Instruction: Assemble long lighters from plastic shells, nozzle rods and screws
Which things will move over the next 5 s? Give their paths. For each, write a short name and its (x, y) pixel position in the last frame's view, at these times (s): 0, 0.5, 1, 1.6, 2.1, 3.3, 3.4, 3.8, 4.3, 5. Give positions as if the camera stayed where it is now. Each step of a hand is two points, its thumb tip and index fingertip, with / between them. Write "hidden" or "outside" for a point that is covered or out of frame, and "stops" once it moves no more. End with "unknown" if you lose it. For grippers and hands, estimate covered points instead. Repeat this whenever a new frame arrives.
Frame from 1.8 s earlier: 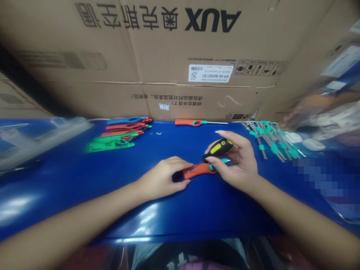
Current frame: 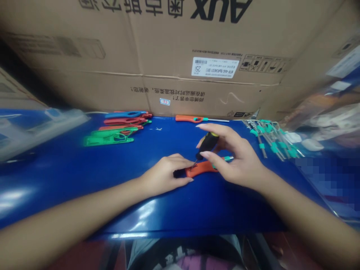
orange long lighter: (205, 167) (201, 168) (201, 168) (205, 167) (205, 167) (199, 167) (191, 169) (197, 167) (204, 168) (203, 168)
black and yellow screwdriver: (207, 145) (200, 147) (199, 153) (204, 147) (210, 145) (206, 149) (209, 158) (213, 157) (203, 152) (205, 148)
right hand: (203, 156)/(199, 129) (195, 153)/(187, 130) (206, 151)/(189, 136) (209, 147)/(195, 127) (210, 148)/(200, 124) (206, 157)/(195, 133) (200, 163)/(196, 145) (202, 155)/(202, 150) (210, 153)/(193, 133) (203, 151)/(196, 134)

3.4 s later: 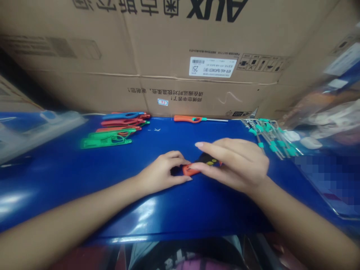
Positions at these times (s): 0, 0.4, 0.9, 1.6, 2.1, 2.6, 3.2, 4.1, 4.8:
orange long lighter: (190, 170) (196, 168) (203, 169) (202, 169) (195, 171) (192, 173) (201, 170) (201, 169) (194, 173)
black and yellow screwdriver: (207, 160) (211, 158) (201, 153) (202, 149) (199, 149) (206, 159) (200, 151) (202, 149) (202, 155)
right hand: (198, 164)/(194, 146) (200, 156)/(200, 151) (208, 154)/(190, 134) (201, 152)/(194, 135) (204, 155)/(186, 134) (196, 165)/(189, 147) (201, 156)/(188, 139) (200, 154)/(191, 139) (191, 164)/(196, 153)

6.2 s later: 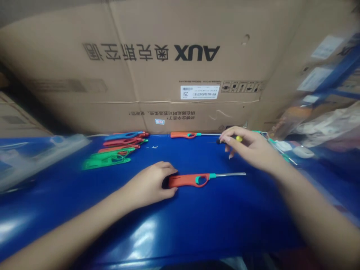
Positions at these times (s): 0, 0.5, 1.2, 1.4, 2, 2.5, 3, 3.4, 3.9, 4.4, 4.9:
orange long lighter: (197, 180) (194, 153) (190, 133) stops
black and yellow screwdriver: (231, 140) (239, 151) hidden hidden hidden (240, 150) (248, 150) (250, 153) (253, 156) (256, 160) (256, 160)
green lighter shell half: (107, 163) (107, 163) (107, 163) (107, 163) (107, 163) (107, 163) (107, 163) (107, 163) (105, 166) (108, 177) (185, 216)
green lighter shell half: (110, 155) (110, 155) (110, 155) (110, 155) (110, 155) (110, 155) (110, 155) (110, 155) (110, 156) (125, 162) (197, 193)
left hand: (174, 189)/(181, 175) (180, 155)/(183, 152) (179, 133)/(181, 131) (180, 133)/(181, 132) (185, 136)/(187, 132) (186, 140)/(187, 133) (150, 158)/(154, 153) (133, 154)/(134, 148) (122, 161)/(121, 159) (124, 163)/(120, 165) (194, 199)/(195, 199)
right hand: (223, 139)/(222, 144) (249, 164)/(236, 157) (235, 158)/(233, 153) (234, 157)/(234, 152) (235, 158)/(236, 155) (245, 159)/(238, 155) (254, 160)/(247, 156) (223, 153)/(224, 155) (214, 159)/(220, 163) (216, 160)/(220, 163) (197, 187)/(190, 182)

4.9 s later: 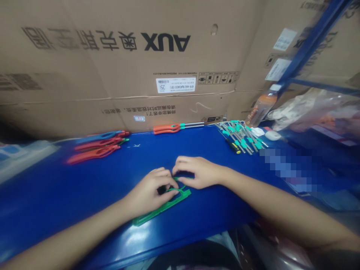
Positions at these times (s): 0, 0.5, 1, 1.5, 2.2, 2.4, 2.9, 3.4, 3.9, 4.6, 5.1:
green lighter shell half: (163, 208) (153, 196) (147, 186) (181, 173) (179, 172) (180, 171) (179, 171) (179, 171) (177, 170) (162, 172) (159, 173)
green lighter shell half: (177, 184) (177, 165) (190, 156) (173, 155) (173, 158) (173, 158) (157, 159) stops
metal nozzle rod with teal collar and tube: hidden hidden hidden hidden hidden hidden hidden hidden (233, 124) (203, 131) (198, 141)
left hand: (179, 191)/(179, 191) (166, 177)/(169, 175) (134, 198)/(129, 187) (169, 180)/(176, 168) (169, 179)/(172, 170) (169, 179)/(172, 169) (168, 182)/(170, 167) (165, 181)/(169, 169) (165, 179)/(167, 169) (145, 180)/(153, 172) (145, 181)/(152, 171)
right hand: (180, 179)/(174, 175) (190, 164)/(189, 163) (203, 155)/(202, 155) (185, 153)/(183, 152) (186, 153)/(180, 153) (185, 153)/(179, 153) (218, 128)/(216, 129) (232, 137)/(233, 136) (232, 128)/(233, 128) (204, 136)/(205, 134) (200, 145)/(199, 144)

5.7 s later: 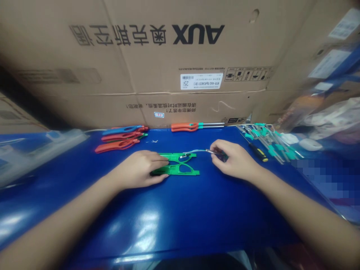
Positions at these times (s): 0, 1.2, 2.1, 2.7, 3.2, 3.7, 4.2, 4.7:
metal nozzle rod with teal collar and tube: (213, 152) (201, 168) (202, 173) (200, 173) stops
left hand: (167, 176)/(172, 167) (173, 166)/(178, 162) (172, 169)/(178, 166) (174, 170)/(179, 168) (176, 173)/(182, 170) stops
right hand: (215, 157)/(214, 155) (204, 168)/(203, 171) (203, 175)/(199, 174) (201, 172)/(201, 174) (202, 174)/(202, 175) (199, 176)/(199, 176) stops

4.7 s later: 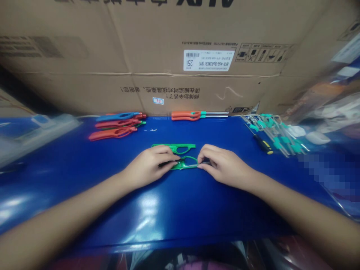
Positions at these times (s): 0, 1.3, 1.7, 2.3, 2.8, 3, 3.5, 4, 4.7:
right hand: (201, 165)/(201, 165) (205, 163)/(194, 160) (203, 164)/(204, 166) stops

